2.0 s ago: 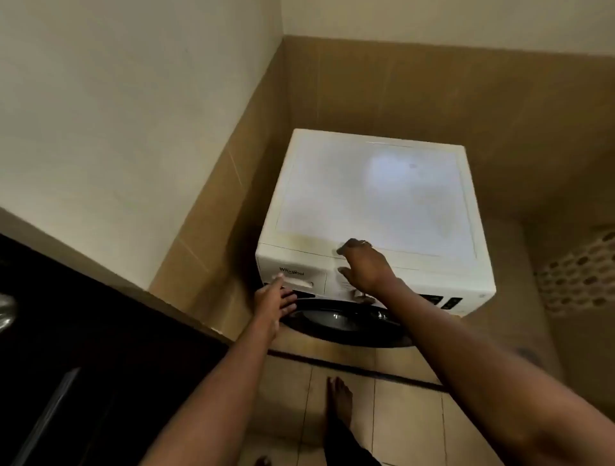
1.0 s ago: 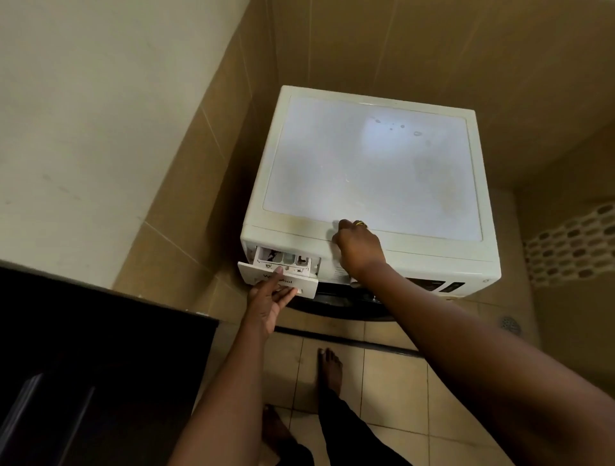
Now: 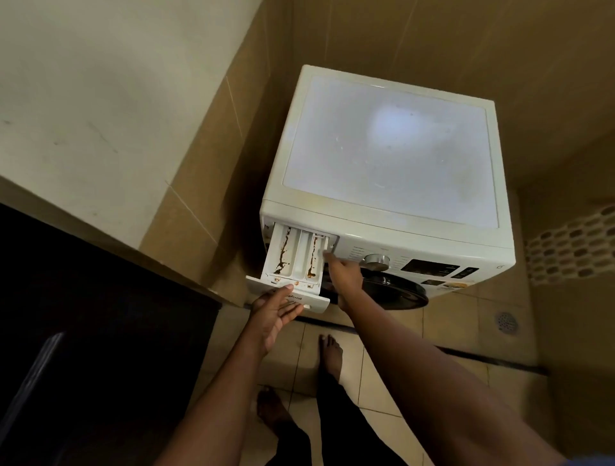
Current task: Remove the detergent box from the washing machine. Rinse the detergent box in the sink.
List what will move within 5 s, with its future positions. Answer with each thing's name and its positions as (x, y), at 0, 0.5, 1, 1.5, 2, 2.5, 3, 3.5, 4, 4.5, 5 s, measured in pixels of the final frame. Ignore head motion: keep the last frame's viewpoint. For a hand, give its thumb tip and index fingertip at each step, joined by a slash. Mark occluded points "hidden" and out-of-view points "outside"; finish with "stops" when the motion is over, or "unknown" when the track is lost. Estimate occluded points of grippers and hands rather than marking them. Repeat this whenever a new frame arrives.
white detergent drawer: (295, 259) (294, 259) (292, 261) (271, 297) (326, 297) (560, 385) outside outside outside outside outside
left hand: (293, 289)/(291, 289) (293, 290)/(293, 290) (291, 295)/(289, 286) (242, 352)/(249, 344) (271, 309)/(274, 309) (544, 360)/(527, 361) outside outside outside outside outside
right hand: (325, 253)/(325, 265) (323, 232)/(321, 259) (319, 236)/(322, 261) (301, 284)/(309, 295) (415, 322)/(393, 328) outside outside outside outside outside outside

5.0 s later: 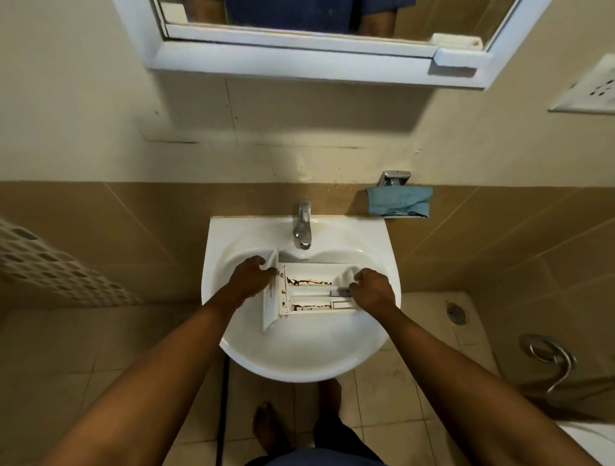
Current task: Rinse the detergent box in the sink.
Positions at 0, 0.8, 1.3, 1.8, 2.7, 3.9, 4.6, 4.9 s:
left hand: (275, 268)/(264, 260) (294, 223)/(292, 201) (300, 218)/(310, 208) (306, 214)/(310, 209) (311, 220)/(308, 209) (277, 225)/(273, 215) (273, 270)/(266, 276) (280, 281)/(269, 278)
right hand: (352, 285)/(356, 278) (346, 275)/(340, 272) (362, 278)/(355, 275) (345, 282)/(339, 277) (342, 280)/(338, 276) (343, 272)/(336, 269) (305, 253)/(298, 246) (306, 248)/(303, 245)

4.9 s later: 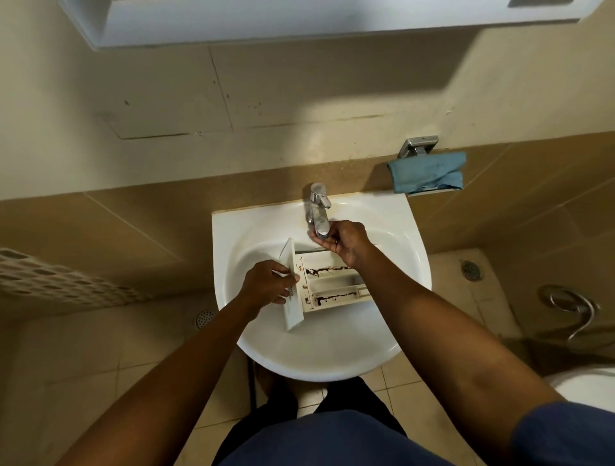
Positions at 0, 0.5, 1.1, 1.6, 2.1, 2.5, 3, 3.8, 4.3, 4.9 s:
right hand: (323, 236)/(318, 232) (326, 251)/(313, 243) (309, 277)/(302, 276) (314, 274)/(303, 276) (319, 287)/(306, 281) (322, 314)/(306, 306) (319, 300)/(310, 299) (320, 239)/(314, 234) (316, 252)/(307, 246) (311, 276)/(297, 262)

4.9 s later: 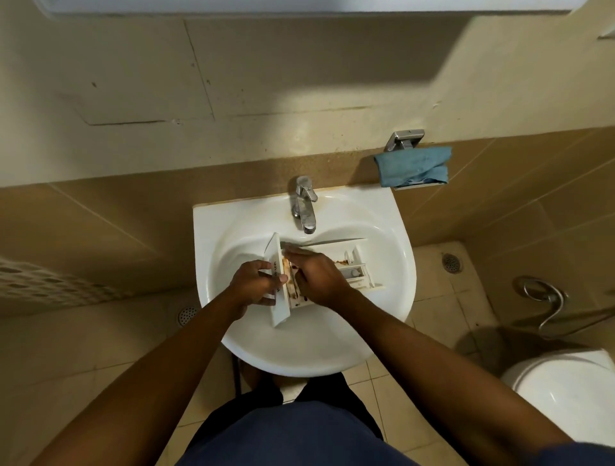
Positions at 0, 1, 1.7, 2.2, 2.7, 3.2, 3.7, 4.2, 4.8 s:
right hand: (298, 271)/(283, 257) (286, 281)/(276, 262) (305, 308)/(285, 298) (305, 234)/(300, 227) (300, 243)/(293, 241) (306, 285)/(293, 283) (306, 286)/(295, 270) (296, 282)/(285, 261) (306, 304)/(292, 292)

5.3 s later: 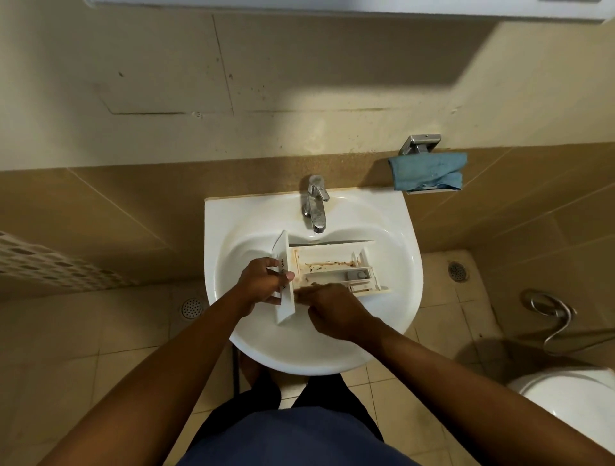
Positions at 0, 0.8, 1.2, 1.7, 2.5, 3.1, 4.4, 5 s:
white detergent drawer: (329, 272) (327, 270) (326, 273) (325, 274) (339, 275) stops
left hand: (293, 276)/(279, 264) (294, 277)/(280, 266) (294, 277)/(280, 267) (294, 278)/(281, 266) (299, 283)/(299, 267) (300, 284)/(299, 267) (301, 293)/(299, 269) (300, 294)/(300, 270)
right hand: (312, 304)/(295, 300) (306, 291)/(288, 272) (316, 259)/(310, 258) (307, 232)/(306, 229) (313, 257)/(306, 259) (323, 289)/(310, 276) (316, 236)/(305, 242) (307, 285)/(293, 270)

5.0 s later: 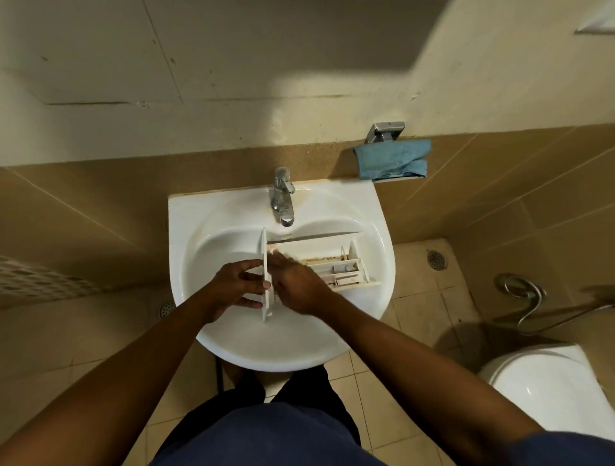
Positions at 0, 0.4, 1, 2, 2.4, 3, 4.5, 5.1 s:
right hand: (278, 281)/(263, 266) (282, 278)/(263, 263) (282, 230)/(274, 224) (303, 314)/(279, 302) (283, 286)/(267, 269) (284, 245)/(283, 235) (284, 232)/(279, 225) (282, 257)/(273, 261)

